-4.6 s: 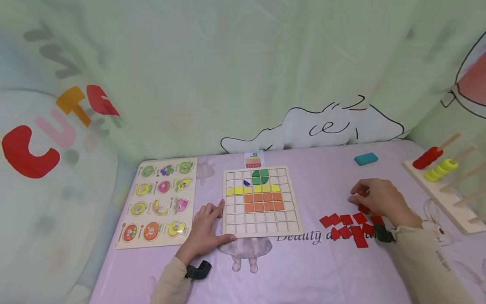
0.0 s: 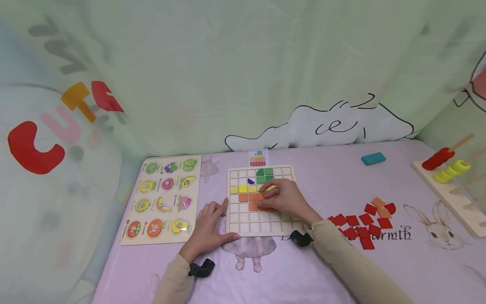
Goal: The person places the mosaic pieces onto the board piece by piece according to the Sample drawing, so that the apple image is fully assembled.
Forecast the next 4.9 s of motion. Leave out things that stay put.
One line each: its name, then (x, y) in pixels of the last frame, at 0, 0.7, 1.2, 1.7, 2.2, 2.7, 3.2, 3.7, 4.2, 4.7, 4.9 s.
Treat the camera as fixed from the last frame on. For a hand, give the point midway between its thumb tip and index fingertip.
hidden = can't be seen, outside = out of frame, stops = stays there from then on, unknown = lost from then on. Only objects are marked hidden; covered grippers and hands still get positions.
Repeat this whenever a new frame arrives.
orange square tile: (259, 200) (243, 207) stops
orange square tile: (378, 203) (378, 203) (378, 203) (379, 201) (380, 199) (295, 186) (238, 195) (233, 198) stops
right hand: (270, 199) (257, 207) (276, 203) (378, 197) (382, 199) (307, 186) (251, 195) (246, 197) (246, 198) (301, 194) (353, 202)

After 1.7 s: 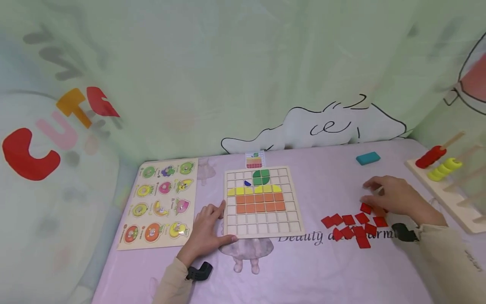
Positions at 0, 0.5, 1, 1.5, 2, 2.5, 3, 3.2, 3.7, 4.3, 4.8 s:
orange square tile: (373, 199) (375, 198) (291, 187) (234, 197) (230, 199) stops
orange square tile: (379, 212) (379, 212) (379, 212) (379, 212) (379, 212) (379, 212) (379, 212) (379, 212) (380, 212) (377, 204) (281, 197)
right hand: (373, 196) (376, 197) (303, 187) (248, 197) (243, 199) (243, 200) (297, 195) (349, 201) (391, 211) (379, 199) (294, 197)

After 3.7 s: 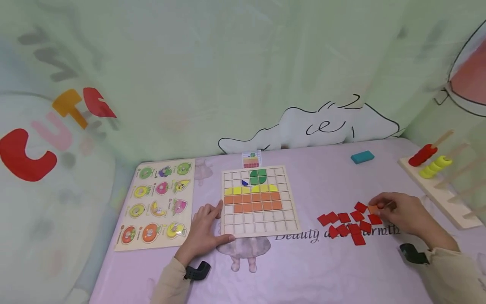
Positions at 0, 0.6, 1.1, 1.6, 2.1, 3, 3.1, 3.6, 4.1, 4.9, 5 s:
orange square tile: (374, 209) (371, 202) (277, 196) (229, 206) stops
red square tile: (361, 207) (361, 207) (361, 207) (361, 207) (361, 207) (363, 207) (363, 207) (364, 207) (328, 192) (238, 217) (236, 217)
right hand: (385, 208) (373, 196) (291, 196) (242, 207) (240, 208) (341, 195) (359, 199) (371, 208) (338, 191) (248, 219) (246, 219)

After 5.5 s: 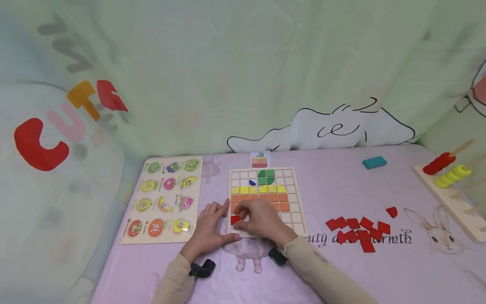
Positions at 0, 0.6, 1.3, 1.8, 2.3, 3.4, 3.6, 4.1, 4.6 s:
red square tile: (332, 225) (332, 225) (332, 225) (333, 226) (328, 216) (245, 218) stops
red square tile: (342, 222) (342, 222) (342, 222) (342, 222) (342, 222) (342, 222) (342, 222) (342, 222) (352, 222)
right hand: (246, 219) (250, 219) (340, 220) (341, 226) (334, 218) (259, 219) (258, 218) (294, 214) (352, 225)

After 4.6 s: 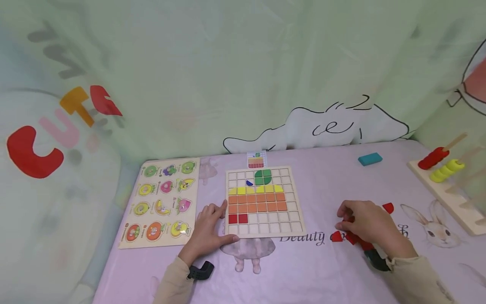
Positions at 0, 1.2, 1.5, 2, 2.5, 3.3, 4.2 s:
red square tile: (347, 220) (280, 204) (256, 213) (253, 217) stops
red square tile: (353, 222) (353, 222) (353, 222) (353, 222) (353, 222) (356, 219) (272, 213)
right hand: (349, 222) (290, 206) (266, 215) (267, 218) (285, 214) (362, 220) (285, 214)

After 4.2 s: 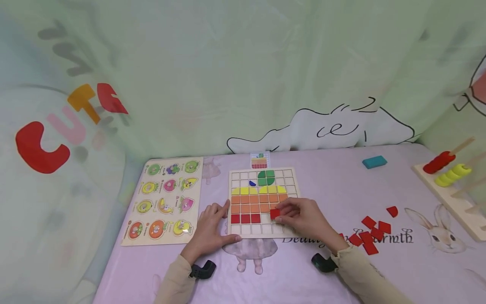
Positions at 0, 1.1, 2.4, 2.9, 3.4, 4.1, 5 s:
red square tile: (275, 214) (266, 218) stops
red square tile: (369, 222) (369, 222) (314, 206) (277, 216) stops
right hand: (288, 215) (301, 216) (323, 207) (288, 216) (290, 218) (357, 227) (368, 234)

